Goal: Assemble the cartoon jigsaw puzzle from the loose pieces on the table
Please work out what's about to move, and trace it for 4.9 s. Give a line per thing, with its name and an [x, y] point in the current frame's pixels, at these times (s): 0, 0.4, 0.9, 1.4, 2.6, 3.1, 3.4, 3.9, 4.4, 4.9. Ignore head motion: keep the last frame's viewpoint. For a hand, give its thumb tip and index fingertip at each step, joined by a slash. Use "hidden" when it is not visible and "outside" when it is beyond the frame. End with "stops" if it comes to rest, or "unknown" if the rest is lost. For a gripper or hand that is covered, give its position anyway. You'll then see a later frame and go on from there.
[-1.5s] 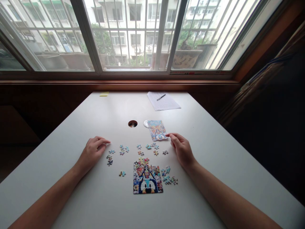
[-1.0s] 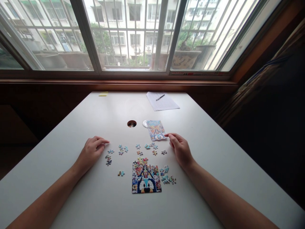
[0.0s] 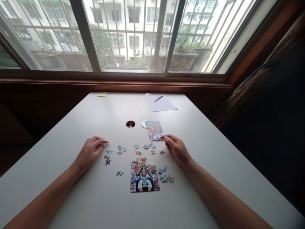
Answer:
small dark multicolored jigsaw piece: [162, 152] [162, 152] [162, 152] [160, 153] [159, 154] [158, 155] [157, 156] [155, 159] [151, 161] [150, 163]
right hand: [165, 136]/[161, 137] [165, 137]/[161, 137] [164, 149]/[160, 146] [163, 149]/[159, 149] [163, 154]/[161, 153] [162, 155]/[160, 155] [161, 156]/[159, 156] [158, 159]/[157, 159] [152, 163]/[151, 162] [151, 164]/[150, 163]

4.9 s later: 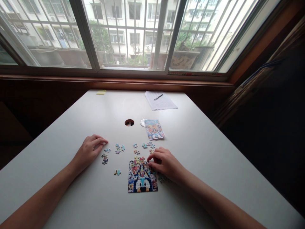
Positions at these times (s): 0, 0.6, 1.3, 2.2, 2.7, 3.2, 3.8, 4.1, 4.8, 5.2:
left hand: [104, 145]/[107, 143] [104, 145]/[107, 143] [106, 147]/[112, 144] [137, 177]/[146, 169] [138, 178]/[145, 171] [138, 177]/[144, 171] [138, 180]/[144, 175] stops
right hand: [149, 164]/[148, 163] [150, 163]/[149, 162] [152, 162]/[149, 163] [152, 164]/[149, 163] [153, 165]/[147, 163] stops

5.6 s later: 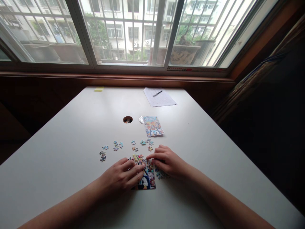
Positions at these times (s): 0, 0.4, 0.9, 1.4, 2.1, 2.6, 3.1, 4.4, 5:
left hand: [137, 178]/[144, 173] [136, 179]/[146, 173] [137, 181]/[147, 173] [138, 179]/[145, 175] [137, 180]/[147, 173] [136, 180]/[147, 173] [136, 175]/[147, 165] stops

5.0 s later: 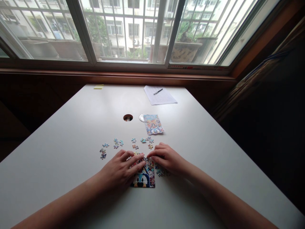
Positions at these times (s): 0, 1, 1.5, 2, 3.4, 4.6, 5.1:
small dark multicolored jigsaw piece: [147, 158] [148, 157] [149, 155] [149, 154] [151, 153] [149, 156] [150, 158]
left hand: [136, 171]/[147, 163] [132, 169]/[145, 163] [130, 161]/[138, 159] [127, 157]/[133, 158] [126, 156]/[133, 157] [137, 176]/[148, 170] [136, 176]/[148, 170]
right hand: [152, 157]/[147, 158] [148, 159]/[149, 159] [152, 155]/[151, 155] [153, 154]/[150, 154] [157, 153]/[153, 154] [152, 156]/[148, 156] [153, 157]/[149, 158]

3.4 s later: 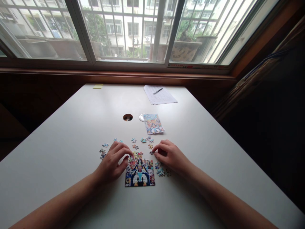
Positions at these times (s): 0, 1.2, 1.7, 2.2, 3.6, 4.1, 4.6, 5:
small dark multicolored jigsaw piece: [152, 153] [149, 156] [150, 158] [149, 158] [153, 155] [155, 153] stops
left hand: [126, 157]/[133, 157] [137, 176]/[148, 170] [136, 176]/[148, 170] [138, 179]/[149, 169] [140, 183]/[148, 168] [122, 154]/[129, 150] [103, 136]/[109, 133] [90, 130]/[95, 126]
right hand: [157, 153]/[153, 154] [152, 156]/[148, 156] [154, 157]/[149, 158] [154, 159]/[149, 160] [156, 156]/[154, 155] [160, 149]/[157, 149] [164, 144]/[160, 144] [164, 145]/[160, 145]

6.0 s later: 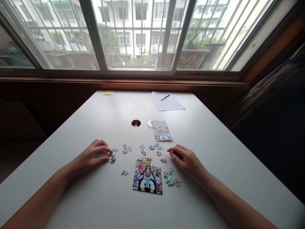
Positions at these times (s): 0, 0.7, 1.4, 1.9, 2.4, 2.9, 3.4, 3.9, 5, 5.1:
right hand: [172, 153]/[168, 153] [172, 154]/[167, 152] [171, 154]/[167, 153] [171, 154]/[167, 153] [171, 154]/[167, 153] [171, 155]/[167, 154] [171, 154]/[167, 154] [171, 161]/[170, 162] [180, 187]/[176, 178] [179, 186]/[175, 178]

